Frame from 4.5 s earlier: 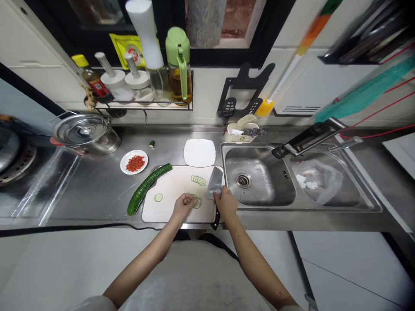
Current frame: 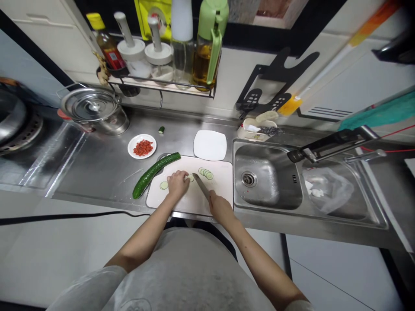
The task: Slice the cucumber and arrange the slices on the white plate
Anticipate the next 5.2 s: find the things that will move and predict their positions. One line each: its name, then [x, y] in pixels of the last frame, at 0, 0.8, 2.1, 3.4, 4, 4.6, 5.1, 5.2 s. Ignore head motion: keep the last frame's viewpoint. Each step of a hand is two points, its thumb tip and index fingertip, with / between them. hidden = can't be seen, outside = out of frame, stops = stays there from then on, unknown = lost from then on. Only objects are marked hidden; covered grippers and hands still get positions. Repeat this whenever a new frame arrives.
cleaver with black handle: [205, 191] [200, 191] [200, 191] [207, 197] [213, 199] [239, 206] [234, 200] [235, 200]
thin cucumber slice: [191, 178] [191, 178] [191, 179] [167, 184] [164, 185] stops
left hand: [188, 178]/[188, 176] [187, 177]/[188, 175] [187, 178]/[189, 175] [163, 184]/[164, 182] [185, 182]/[185, 178] [210, 176]/[209, 174] stops
right hand: [211, 198]/[210, 197] [208, 200]/[205, 197] [209, 198]/[205, 195] [218, 210]/[211, 200] [219, 207]/[218, 203] [240, 210]/[239, 209] [236, 205]/[235, 204] [236, 205]/[235, 205]

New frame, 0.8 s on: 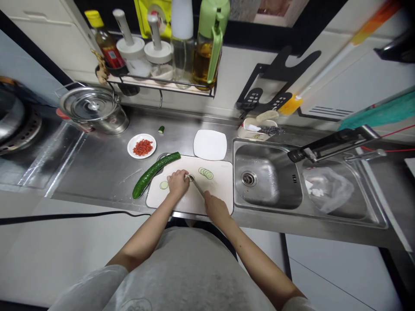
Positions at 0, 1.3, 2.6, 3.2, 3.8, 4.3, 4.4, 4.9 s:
cleaver with black handle: [200, 191] [200, 191] [207, 197] [213, 199] [239, 206] [235, 200] [235, 200] [228, 199]
thin cucumber slice: [191, 178] [191, 178] [167, 184] [164, 185] stops
thin cucumber slice: hidden hidden hidden hidden hidden [211, 176] [212, 177] [197, 180]
left hand: [187, 177]/[188, 174] [187, 177]/[189, 175] [162, 184]/[164, 182] [185, 182]/[185, 178] [210, 176]/[209, 174] [209, 177]/[210, 174] [209, 177]/[211, 175] [196, 181]/[198, 178]
right hand: [208, 200]/[205, 197] [209, 198]/[205, 195] [218, 209]/[211, 200] [219, 207]/[218, 203] [240, 210]/[239, 209] [236, 205]/[235, 204] [236, 205]/[235, 205] [231, 205]/[229, 203]

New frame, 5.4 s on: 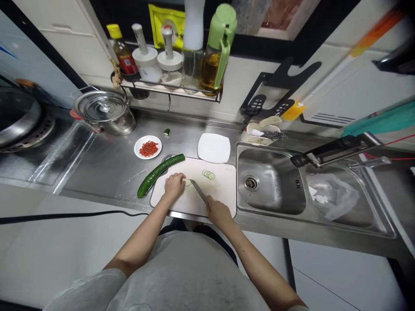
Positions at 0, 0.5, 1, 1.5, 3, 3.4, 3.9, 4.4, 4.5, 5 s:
cleaver with black handle: [202, 195] [197, 193] [196, 193] [195, 194] [207, 203] [206, 202] [232, 202] [233, 201] [233, 201] [205, 197]
thin cucumber slice: [187, 182] [187, 182] [187, 181] [188, 182] [168, 185] [170, 186] [170, 186] [170, 186] [170, 186] hidden
thin cucumber slice: hidden hidden hidden hidden hidden hidden hidden [214, 178] [212, 178] [188, 184]
left hand: [184, 181]/[185, 178] [183, 182]/[185, 178] [183, 182]/[186, 178] [184, 182]/[186, 179] [165, 185]/[168, 182] [175, 182]/[176, 180] [212, 177]/[212, 175] [211, 178]/[214, 177] [208, 178]/[211, 177] [184, 182]/[186, 179]
right hand: [209, 204]/[208, 202] [205, 202]/[203, 200] [205, 202]/[202, 200] [205, 204]/[201, 200] [214, 212]/[211, 205] [214, 212]/[212, 207] [235, 209]/[234, 205] [236, 208]/[234, 204] [235, 208]/[233, 204] [213, 207]/[212, 203]

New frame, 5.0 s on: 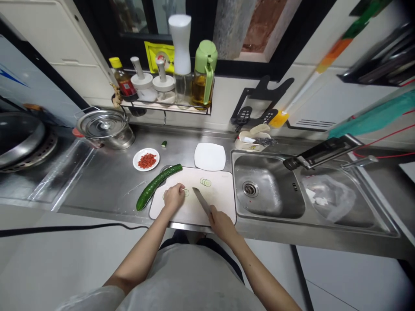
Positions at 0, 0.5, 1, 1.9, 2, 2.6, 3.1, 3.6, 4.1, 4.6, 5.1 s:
cleaver with black handle: [204, 205] [195, 204] [194, 203] [194, 203] [195, 204] [203, 211] [202, 211] [204, 211] [233, 210] [229, 208] [209, 203]
thin cucumber slice: [186, 193] [185, 192] [185, 192] [185, 192] [185, 193] [178, 196] [167, 195] [167, 195] [167, 196] [167, 196] hidden
thin cucumber slice: hidden hidden hidden hidden hidden hidden hidden hidden hidden [206, 186] [185, 193]
left hand: [182, 191]/[184, 188] [180, 192]/[183, 189] [180, 192]/[183, 189] [181, 192]/[183, 189] [182, 192]/[183, 189] [174, 195]/[176, 193] [164, 195]/[165, 193] [179, 190]/[180, 188] [208, 183]/[208, 178] [203, 184]/[205, 184] [180, 190]/[183, 186]
right hand: [211, 214]/[210, 211] [203, 214]/[201, 210] [203, 213]/[201, 210] [204, 213]/[201, 210] [206, 215]/[202, 211] [213, 225]/[208, 216] [213, 224]/[208, 218] [213, 221]/[211, 217] [235, 217]/[234, 215] [233, 215]/[231, 213] [216, 214]/[215, 211]

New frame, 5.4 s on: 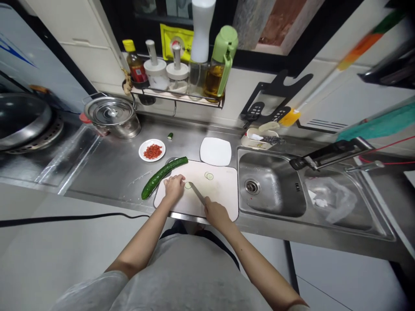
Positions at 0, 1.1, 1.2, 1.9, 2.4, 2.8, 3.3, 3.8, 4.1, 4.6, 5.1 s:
cleaver with black handle: [199, 196] [196, 194] [195, 194] [200, 199] [206, 205] [205, 205] [205, 204] [224, 197] [231, 200] [229, 200] [214, 198]
thin cucumber slice: [187, 185] [188, 186] [189, 185] [188, 185] [188, 186] [173, 188] [172, 186] [172, 187] [172, 187] [172, 187] hidden
thin cucumber slice: hidden hidden hidden hidden hidden hidden hidden hidden [210, 177] [205, 181] [191, 184]
left hand: [182, 182]/[185, 179] [184, 184]/[187, 182] [184, 184]/[187, 182] [185, 184]/[186, 182] [186, 186]/[187, 185] [172, 188]/[173, 185] [170, 186]/[171, 184] [204, 179]/[204, 176] [210, 176]/[209, 175] [203, 179]/[205, 178] [189, 182]/[190, 182]
right hand: [208, 207]/[206, 203] [206, 205]/[201, 202] [205, 204]/[201, 201] [212, 213]/[207, 208] [217, 218]/[211, 210] [216, 219]/[211, 210] [216, 218]/[211, 211] [228, 207]/[229, 205] [235, 208]/[235, 207] [233, 208]/[233, 207] [220, 208]/[219, 206]

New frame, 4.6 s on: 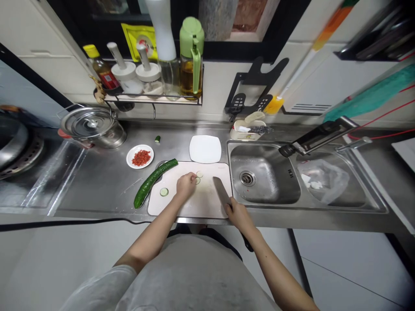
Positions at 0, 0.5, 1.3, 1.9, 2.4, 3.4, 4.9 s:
cleaver with black handle: [222, 196] [207, 197] [192, 196] [191, 196] [191, 196] [198, 203] [198, 184]
thin cucumber slice: [196, 181] [184, 186] [183, 186] [183, 186] [184, 186] [179, 188] [164, 191]
left hand: [195, 179]/[196, 177] [180, 184]/[182, 183] [177, 184]/[181, 184] [179, 185]/[182, 183] [179, 185]/[183, 183] [174, 187]/[176, 185] [176, 173]/[180, 168]
right hand: [227, 204]/[227, 203] [214, 206]/[213, 204] [201, 206]/[199, 204] [200, 206]/[199, 204] [200, 205]/[197, 203] [208, 215]/[205, 211] [202, 195]/[203, 188]

